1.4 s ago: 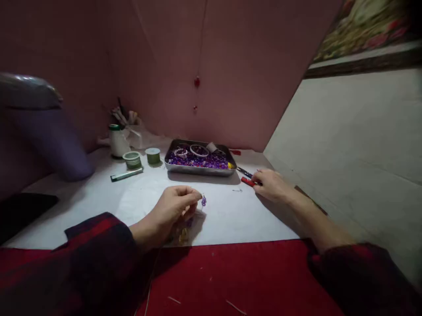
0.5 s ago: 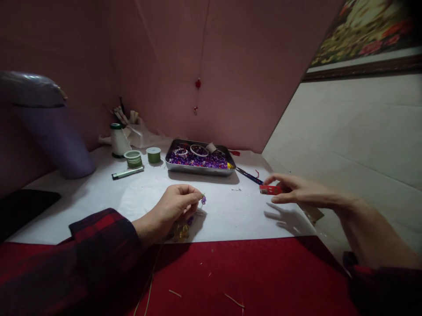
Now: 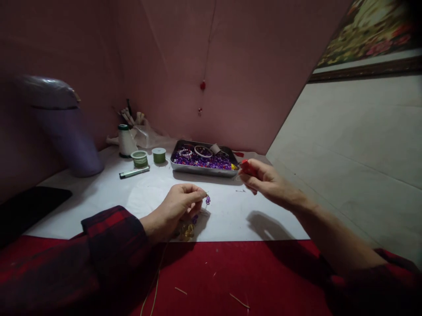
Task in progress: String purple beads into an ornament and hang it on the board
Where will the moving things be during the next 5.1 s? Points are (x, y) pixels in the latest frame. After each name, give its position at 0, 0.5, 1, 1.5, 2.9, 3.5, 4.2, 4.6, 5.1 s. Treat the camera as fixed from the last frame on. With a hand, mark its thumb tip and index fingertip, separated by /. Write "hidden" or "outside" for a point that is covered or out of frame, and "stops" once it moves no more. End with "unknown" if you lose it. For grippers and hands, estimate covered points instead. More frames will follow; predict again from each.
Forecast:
red lighter: (249, 169) (228, 194) (221, 199) (222, 199) (221, 199) (243, 184) (232, 188) stops
left hand: (208, 193)/(203, 199) (211, 194)/(208, 200) (214, 197)/(209, 204) (214, 197)/(210, 205) (214, 198)/(210, 205) (213, 196)/(210, 202) (211, 196)/(208, 203) (195, 201)/(196, 206) (201, 203)/(198, 208)
right hand: (239, 175)/(243, 178) (230, 184)/(229, 209) (221, 189)/(224, 214) (222, 189)/(225, 215) (223, 189)/(225, 214) (254, 177)/(234, 188) (236, 184)/(233, 195) (238, 185)/(235, 197) (236, 187)/(233, 198)

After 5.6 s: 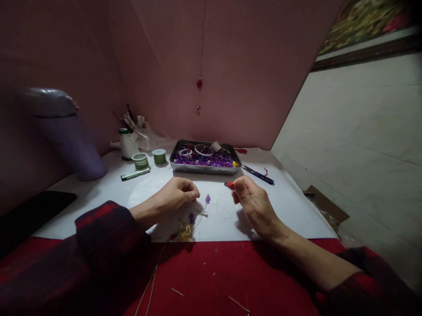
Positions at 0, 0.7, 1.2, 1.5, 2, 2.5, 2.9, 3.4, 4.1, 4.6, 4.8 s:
red lighter: (231, 186) (228, 187) (228, 190) (228, 188) (230, 189) (229, 192) (230, 196) (228, 199) (232, 189) (244, 173) (253, 165)
left hand: (201, 194)/(197, 198) (204, 194)/(199, 198) (201, 197)/(202, 198) (206, 193)/(204, 196) (210, 194)/(207, 196) (213, 194)/(211, 192) (216, 198)/(213, 196) (218, 203)/(215, 198) (214, 198)/(210, 194) (210, 197)/(207, 194) (206, 194)/(205, 192)
right hand: (237, 182)/(235, 194) (235, 184)/(231, 195) (231, 187)/(229, 201) (232, 185)/(229, 199) (233, 185)/(231, 200) (231, 186)/(227, 202) (230, 186)/(231, 207) (228, 189)/(229, 210) (237, 183)/(230, 199) (245, 174)/(242, 181) (254, 167)/(252, 169)

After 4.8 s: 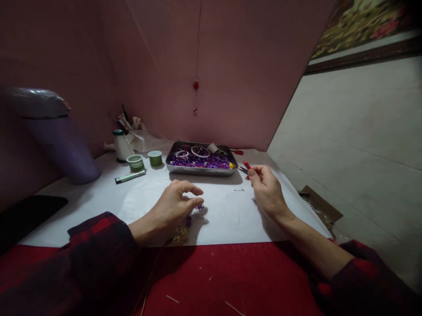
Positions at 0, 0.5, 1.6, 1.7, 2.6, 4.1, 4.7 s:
red lighter: (249, 168) (244, 186) (250, 188) stops
gold and purple beaded ornament: (183, 231) (183, 232) (182, 242) (184, 239) (229, 138) (222, 119) (211, 194)
left hand: (202, 197)/(201, 195) (183, 191)/(180, 195) (187, 223)/(183, 219) (192, 207)/(188, 207) (242, 30)/(245, 26) (210, 162)/(208, 165) (191, 217)/(192, 213)
right hand: (250, 169)/(249, 171) (243, 180)/(245, 178) (221, 190)/(218, 196) (217, 197)/(214, 204) (216, 48)/(232, 73) (226, 40)/(235, 64) (216, 165)/(219, 171)

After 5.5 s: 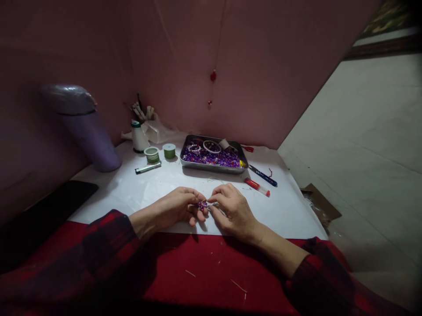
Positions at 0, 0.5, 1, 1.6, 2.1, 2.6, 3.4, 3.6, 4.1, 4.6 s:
left hand: (204, 203)/(208, 204) (203, 202)/(208, 200) (202, 203)/(207, 200) (206, 212)/(207, 200) (204, 192)/(210, 197) (197, 180)/(210, 195) (197, 178)/(219, 196) (198, 178)/(218, 197) (202, 184)/(216, 193) (211, 209)/(212, 204)
right hand: (213, 206)/(210, 204) (214, 205)/(209, 206) (214, 206)/(210, 205) (215, 202)/(209, 200) (214, 204)/(209, 202) (216, 201)/(211, 201) (206, 207)/(200, 202) (206, 208)/(201, 206) (208, 205)/(205, 208) (210, 198)/(210, 201)

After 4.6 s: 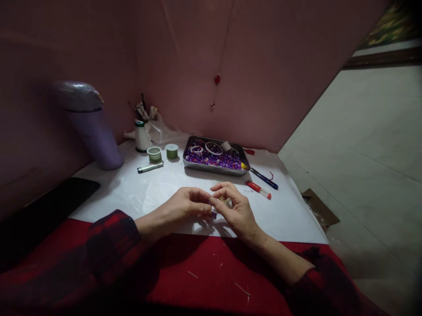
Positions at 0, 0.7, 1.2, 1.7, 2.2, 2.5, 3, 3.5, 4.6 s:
left hand: (214, 209)/(215, 205) (211, 205)/(211, 206) (208, 205)/(208, 205) (214, 201)/(208, 213) (210, 208)/(204, 209) (208, 203)/(209, 204) (204, 203)/(207, 206) stops
right hand: (214, 198)/(213, 201) (215, 197)/(215, 202) (214, 194)/(214, 198) (210, 203)/(207, 205) (212, 209)/(209, 213) (216, 202)/(214, 205) stops

